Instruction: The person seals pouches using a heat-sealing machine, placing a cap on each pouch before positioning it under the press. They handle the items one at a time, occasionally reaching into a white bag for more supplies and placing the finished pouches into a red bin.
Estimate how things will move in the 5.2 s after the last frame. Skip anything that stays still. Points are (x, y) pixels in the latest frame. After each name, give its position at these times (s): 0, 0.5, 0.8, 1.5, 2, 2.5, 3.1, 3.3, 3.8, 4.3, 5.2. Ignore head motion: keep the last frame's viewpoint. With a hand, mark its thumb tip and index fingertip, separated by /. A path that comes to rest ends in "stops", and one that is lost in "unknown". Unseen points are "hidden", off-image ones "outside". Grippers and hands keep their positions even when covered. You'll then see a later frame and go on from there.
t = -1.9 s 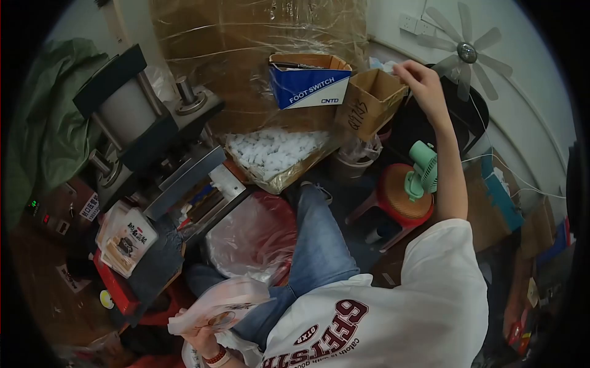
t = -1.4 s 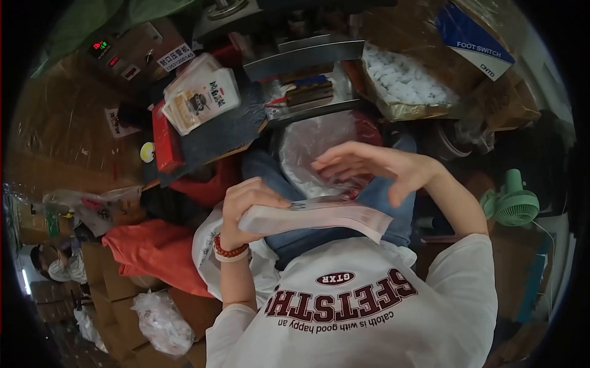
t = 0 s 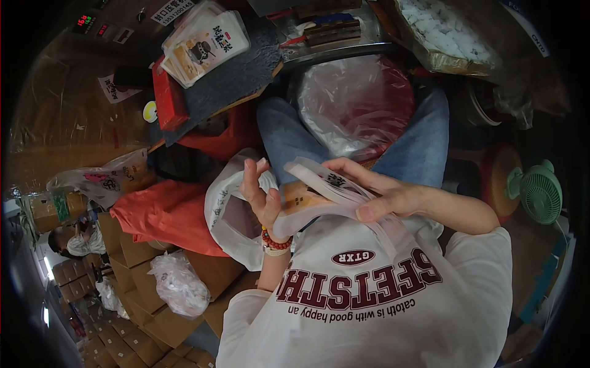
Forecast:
stack of printed pouches: (332, 198) (317, 164) (301, 170) (276, 166) (205, 101) (205, 66) (204, 48) (198, 51) (201, 56) stops
white woven sack: (235, 212) (235, 212) (235, 212) (235, 212) (235, 212) (235, 212) (235, 212) (235, 212) (235, 212) (215, 216) (220, 210)
left hand: (319, 197)/(262, 184) (262, 183)/(281, 159) (300, 182)/(311, 158) (253, 169)/(248, 156) (201, 113)/(183, 106) (191, 84)/(169, 53) (186, 64)/(179, 54) (171, 59)/(158, 41) (97, 267)/(96, 323) (260, 220)/(265, 221) (244, 196)/(236, 191)
right hand: (361, 217)/(317, 174) (381, 171)/(343, 128) (325, 232)/(311, 133) (379, 201)/(301, 130) (232, 87)/(221, 67) (216, 51)/(205, 46) (216, 42)/(203, 33) (213, 42)/(197, 28) (213, 60)/(201, 54) (241, 199)/(232, 194) (219, 187)/(198, 181)

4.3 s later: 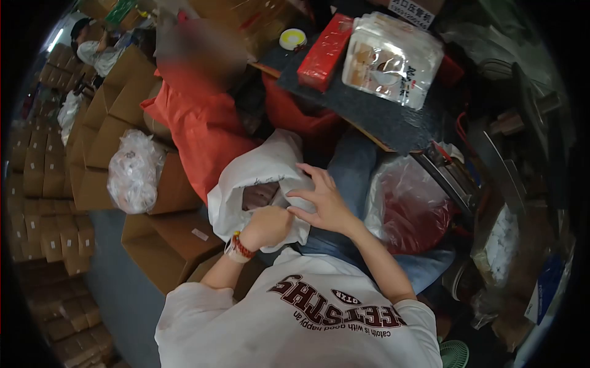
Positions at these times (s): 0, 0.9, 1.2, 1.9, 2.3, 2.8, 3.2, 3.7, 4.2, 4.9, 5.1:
white woven sack: (258, 189) (249, 173) (248, 171) (250, 179) (254, 177) (260, 179) (258, 184) (275, 212) stops
stack of printed pouches: hidden hidden hidden hidden hidden hidden (257, 193) (282, 239) (379, 208) (373, 254) (368, 258)
left hand: (285, 225)/(285, 227) (268, 173)/(264, 162) (263, 174)/(260, 165) (257, 180)/(254, 172) (262, 180)/(259, 171) (266, 179)/(262, 171) (262, 199)/(267, 183) (245, 242)/(255, 233) (333, 216)/(343, 190) (358, 243)/(361, 214) (349, 262)/(356, 201)
right hand: (298, 203)/(295, 192) (281, 166)/(269, 142) (282, 162)/(270, 142) (285, 171)/(273, 154) (289, 171)/(278, 155) (296, 179)/(285, 160) (296, 177)/(283, 157) (339, 215)/(326, 183) (368, 242)/(371, 217) (458, 308)/(447, 302) unknown

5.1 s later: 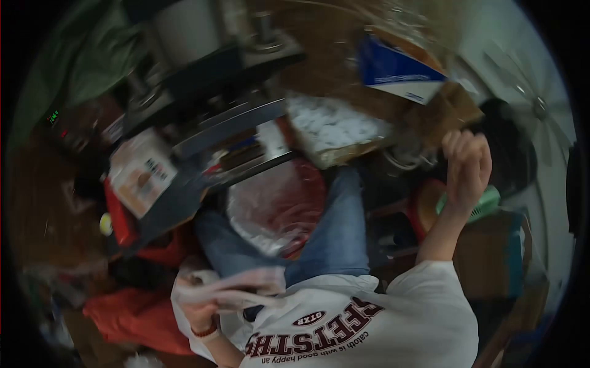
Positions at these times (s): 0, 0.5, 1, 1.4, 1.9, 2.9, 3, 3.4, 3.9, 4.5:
stack of printed pouches: (232, 288) (264, 287) (265, 266) (255, 257) (263, 262) (272, 279) (271, 282) (282, 290) (204, 237) (145, 195)
left hand: (211, 307)/(185, 275) (247, 290)/(223, 272) (253, 271)/(233, 244) (241, 253)/(232, 229) (259, 258)/(242, 234) (252, 249)/(276, 244) (269, 259)/(284, 237) (275, 257)/(311, 265) (200, 252)/(192, 240) (145, 209)/(133, 191)
right hand: (477, 151)/(465, 163) (440, 216)/(384, 144) (281, 278)/(242, 264) (254, 276)/(248, 228) (266, 274)/(257, 235) (311, 285)/(260, 267) (310, 293)/(257, 280) (298, 283)/(274, 261) (219, 249)/(219, 236) (160, 187)/(147, 175)

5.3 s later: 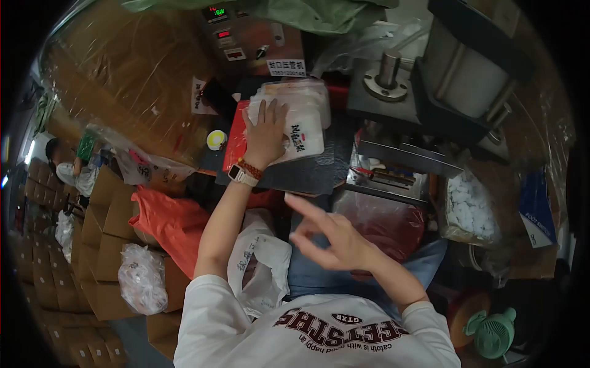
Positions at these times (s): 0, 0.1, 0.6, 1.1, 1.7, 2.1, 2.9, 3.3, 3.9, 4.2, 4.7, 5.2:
stack of printed pouches: (290, 129) (288, 132) (293, 149) stops
printed pouch: hidden hidden (303, 154) (300, 189) (349, 228) (403, 236) (412, 213) (409, 199) (409, 199) hidden hidden hidden
printed pouch: hidden hidden hidden hidden hidden hidden hidden hidden (386, 216) (408, 231) (404, 208) (401, 205)
white plastic spout cap: hidden hidden hidden hidden (454, 231) (429, 248) (414, 175) (413, 176) (411, 177) hidden hidden hidden
white plastic spout cap: hidden hidden hidden hidden hidden hidden hidden hidden (389, 227) (393, 196) hidden hidden
left hand: (285, 139)/(284, 106) (310, 140)/(300, 109) (312, 167)/(302, 141) (309, 205)/(316, 187) (329, 237)/(337, 225) (350, 253)/(370, 242) (393, 197)/(394, 202) (347, 176)/(332, 157) (338, 232)/(356, 219) (378, 228)/(379, 227) (384, 192)/(383, 192) (319, 214)/(326, 202)
right hand: (298, 244)/(289, 195) (327, 292)/(313, 265) (466, 214)/(467, 194) (461, 204)/(464, 190) (440, 238)/(455, 218) (394, 261)/(396, 242) (457, 204)/(467, 190) (452, 201)/(450, 187) (392, 234)/(396, 219) (414, 221)/(425, 191) (449, 207)/(450, 195) (464, 200)/(466, 187)

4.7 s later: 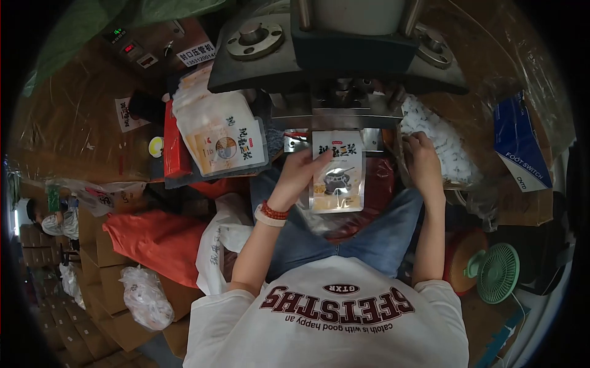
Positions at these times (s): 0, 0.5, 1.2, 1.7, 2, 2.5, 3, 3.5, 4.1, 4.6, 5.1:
printed pouch: hidden (256, 178) (335, 188) (342, 191) (340, 189) (334, 164) (334, 164) hidden hidden hidden hidden
printed pouch: hidden hidden hidden hidden hidden hidden (278, 179) (335, 184) (334, 167) (334, 167) hidden
printed pouch: hidden hidden hidden hidden hidden hidden hidden hidden (229, 151) (305, 208) (340, 171)
white plastic spout cap: hidden (426, 136) (367, 173) (358, 180) (336, 144) hidden hidden hidden hidden hidden hidden
white plastic spout cap: hidden hidden hidden hidden hidden hidden (335, 186) (337, 136) (337, 143) (338, 151) hidden
white plastic spout cap: hidden hidden hidden hidden hidden hidden hidden hidden (423, 141) (329, 207) hidden
left hand: (323, 153)/(325, 153) (257, 196)/(259, 182) (319, 197)/(328, 183) (342, 202)/(344, 192) (331, 171)/(336, 179) (290, 139)/(261, 118) (276, 195)/(283, 179) (330, 164)/(334, 169) (263, 174)/(247, 147) (293, 212)/(307, 197) (330, 145)/(335, 149)
right hand: (410, 153)/(407, 139) (422, 143)/(422, 129) (369, 191)/(373, 169) (353, 188)/(349, 169) (413, 152)/(418, 133) (415, 148)/(416, 132) (345, 198)/(345, 189) (404, 153)/(414, 129) (419, 143)/(421, 126) (341, 219)/(332, 198) (410, 140)/(411, 125)

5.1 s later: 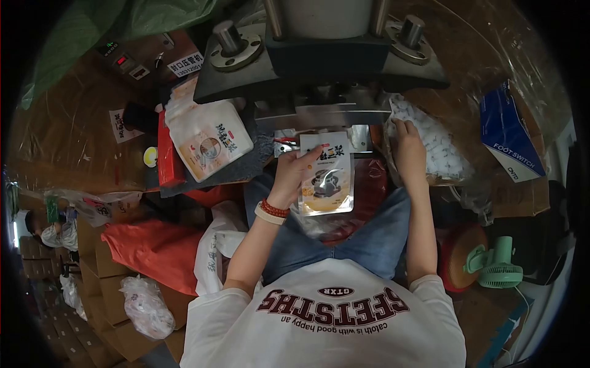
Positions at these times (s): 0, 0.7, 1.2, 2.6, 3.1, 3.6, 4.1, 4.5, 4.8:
printed pouch: hidden (251, 177) (280, 192) (325, 186) hidden hidden hidden hidden hidden
printed pouch: hidden hidden hidden (284, 190) (323, 195) (323, 171) (325, 169) hidden hidden
printed pouch: hidden hidden hidden hidden hidden hidden (251, 182) (321, 197) (328, 204)
white plastic spout cap: hidden (331, 185) (310, 192) (323, 162) hidden hidden hidden hidden hidden
white plastic spout cap: hidden hidden hidden (350, 200) (333, 192) hidden hidden hidden hidden
white plastic spout cap: hidden hidden hidden hidden hidden hidden (328, 182) (362, 184) (347, 198)
left hand: (318, 148)/(324, 152) (261, 193)/(264, 179) (283, 205)/(294, 189) (275, 204)/(283, 187) (319, 203)/(321, 191) (313, 154)/(311, 154) (253, 200)/(259, 183) (305, 203)/(316, 188) (311, 205)/(328, 190)
right hand: (398, 138)/(398, 124) (332, 190)/(332, 165) (320, 211)/(313, 190) (352, 205)/(353, 197) (338, 195)/(337, 167) (399, 143)/(398, 133) (328, 193)/(332, 174) (351, 199)/(356, 179) (347, 211)/(349, 191)

